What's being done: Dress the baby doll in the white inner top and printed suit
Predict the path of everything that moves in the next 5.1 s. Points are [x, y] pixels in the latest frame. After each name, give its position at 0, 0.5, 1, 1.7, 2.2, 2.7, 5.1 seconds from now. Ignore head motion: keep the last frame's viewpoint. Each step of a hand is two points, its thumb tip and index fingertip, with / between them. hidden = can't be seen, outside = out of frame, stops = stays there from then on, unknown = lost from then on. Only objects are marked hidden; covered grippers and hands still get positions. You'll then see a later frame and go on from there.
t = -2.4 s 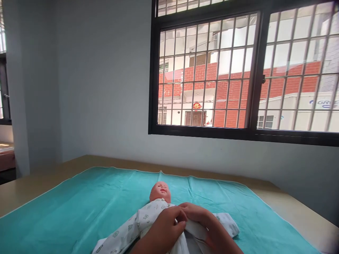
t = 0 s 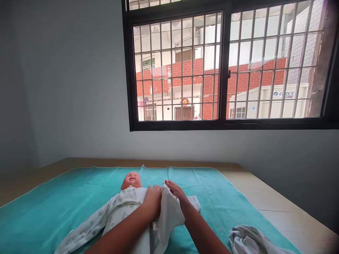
white printed baby top: [135, 208] [146, 192] [127, 211] [126, 205] [125, 212] stops
white printed baby pants: [254, 243] [254, 243] [254, 243] [254, 243] [254, 243] outside hidden
baby doll: [131, 208] [121, 225] stops
right hand: [164, 180]/[164, 186] [134, 220]/[130, 205] [130, 240]/[131, 219] [116, 238]/[108, 242] unknown

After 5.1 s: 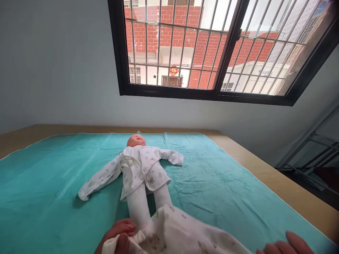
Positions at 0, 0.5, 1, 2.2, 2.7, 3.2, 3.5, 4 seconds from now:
white printed baby pants: hidden hidden [178, 252] [180, 244] outside [176, 230] [173, 240] [173, 249]

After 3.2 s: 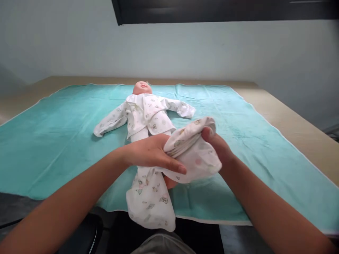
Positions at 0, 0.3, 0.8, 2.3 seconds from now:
white printed baby pants: [172, 166] [169, 171] [167, 177] [158, 191]
left hand: [187, 162]/[188, 156] [179, 132]/[184, 127] [183, 157]/[181, 144] [173, 180]/[187, 166]

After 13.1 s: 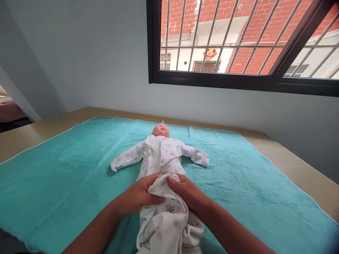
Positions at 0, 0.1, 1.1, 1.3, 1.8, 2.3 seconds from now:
white printed baby pants: [169, 215] [163, 216] [164, 209] [171, 194] [161, 188] [166, 209]
left hand: [166, 199]/[165, 187] [157, 178]/[154, 181] [160, 185]/[169, 180] [170, 210]/[179, 180] [154, 179]/[159, 171] [155, 186]/[167, 182]
right hand: [167, 182]/[158, 188] [165, 215]/[158, 206] [166, 201]/[157, 197] [176, 180]/[159, 185] [175, 210]/[160, 193] [175, 185]/[160, 181]

